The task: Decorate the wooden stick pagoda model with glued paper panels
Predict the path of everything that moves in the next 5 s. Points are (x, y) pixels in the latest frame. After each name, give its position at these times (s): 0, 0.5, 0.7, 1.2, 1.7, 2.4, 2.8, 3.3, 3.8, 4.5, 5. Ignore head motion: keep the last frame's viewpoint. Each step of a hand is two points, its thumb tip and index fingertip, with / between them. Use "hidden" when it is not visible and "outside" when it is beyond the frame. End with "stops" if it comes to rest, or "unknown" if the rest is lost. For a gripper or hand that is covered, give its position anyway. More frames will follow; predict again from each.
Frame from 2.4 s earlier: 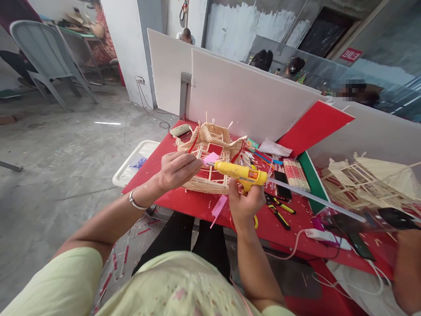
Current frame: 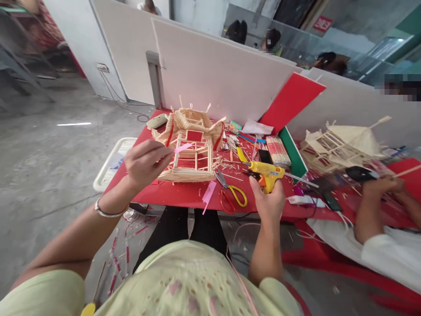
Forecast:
yellow hot glue gun: (268, 173) (256, 190) (256, 189) stops
small pink paper panel: (184, 147) (187, 139) (191, 136) (194, 135) stops
left hand: (171, 153)/(174, 154) (180, 142)/(178, 145) (183, 137)/(182, 140) (189, 137)/(185, 138) stops
right hand: (250, 179)/(262, 183) (258, 191)/(261, 190) (238, 163)/(239, 158) (197, 140)/(199, 130) (200, 138)/(201, 131) stops

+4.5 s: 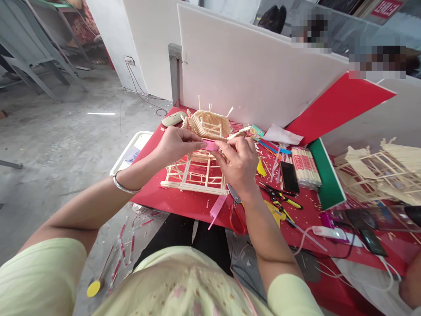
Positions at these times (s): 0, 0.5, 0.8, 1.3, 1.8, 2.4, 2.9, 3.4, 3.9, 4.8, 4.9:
left hand: (207, 145)/(201, 147) (206, 145)/(201, 146) (206, 145)/(201, 146) (205, 145)/(201, 147) (206, 145)/(200, 148) (206, 146)/(201, 148) (208, 144)/(198, 150) (198, 145)/(194, 149) (186, 156)/(203, 157) stops
right hand: (216, 149)/(216, 142) (216, 149)/(216, 142) (216, 149)/(215, 142) (216, 149)/(215, 142) (220, 147)/(221, 147) (216, 145)/(219, 147) (216, 145)/(218, 147) (226, 154)/(222, 150) (226, 164)/(208, 154) (221, 165)/(213, 162) (221, 164)/(213, 161)

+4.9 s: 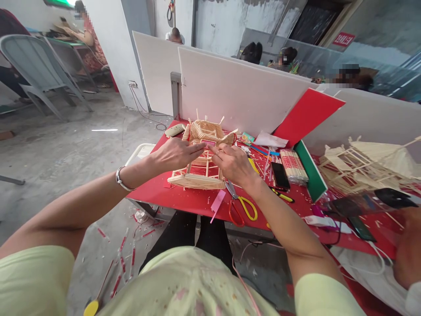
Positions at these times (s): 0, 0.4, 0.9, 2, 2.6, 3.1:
left hand: (190, 152)/(202, 152) (190, 149)/(194, 149) (192, 150)/(197, 146) (194, 144)/(195, 147) (189, 152)/(179, 163) (214, 214)/(207, 224)
right hand: (218, 159)/(211, 158) (219, 157)/(212, 153) (220, 153)/(212, 143) (211, 141)/(209, 142) (237, 149)/(236, 155) (218, 193)/(218, 206)

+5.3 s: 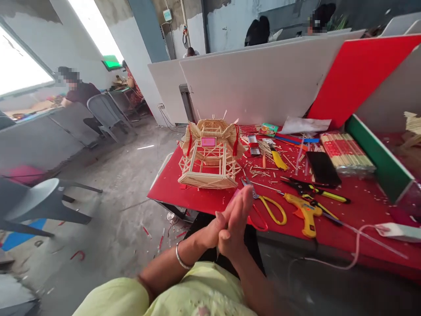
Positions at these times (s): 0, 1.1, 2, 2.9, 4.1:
left hand: (215, 219)/(252, 210) (176, 175)/(180, 171) (203, 163)/(204, 139) (197, 140)/(198, 141) (203, 160)/(204, 147)
right hand: (227, 226)/(245, 194) (236, 175)/(233, 173) (209, 155)/(207, 138) (215, 145)/(214, 140) (209, 158)/(207, 141)

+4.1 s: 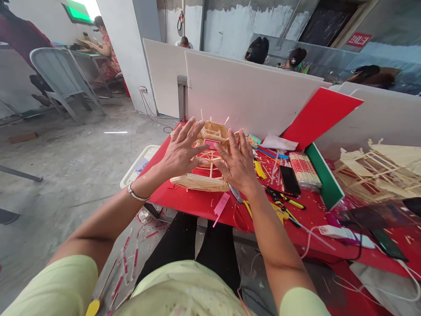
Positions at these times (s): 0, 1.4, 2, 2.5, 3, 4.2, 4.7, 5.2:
small pink paper panel: (210, 145) (210, 145) (211, 146) (215, 137) (208, 137) hidden hidden hidden
wooden stick pagoda with red tassels: (207, 156) (207, 156) (206, 157) (210, 139) (203, 115) hidden (204, 148) (194, 147)
left hand: (210, 164)/(209, 150) (170, 166)/(173, 169) (181, 156)/(179, 164) (177, 152)/(178, 150) (163, 136)/(167, 136) unknown
right hand: (213, 162)/(212, 144) (231, 168)/(230, 163) (214, 166)/(215, 165) (221, 169)/(220, 160) (220, 172)/(227, 152) unknown

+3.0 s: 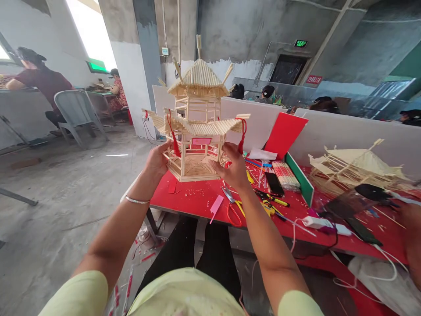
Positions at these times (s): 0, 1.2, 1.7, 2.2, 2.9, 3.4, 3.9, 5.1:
yellow hot glue gun: (268, 209) (268, 209) (268, 209) (268, 209) (264, 209) (269, 201) (226, 191) (222, 191)
wooden stick pagoda with red tassels: (198, 127) hidden (200, 155) (192, 156) stops

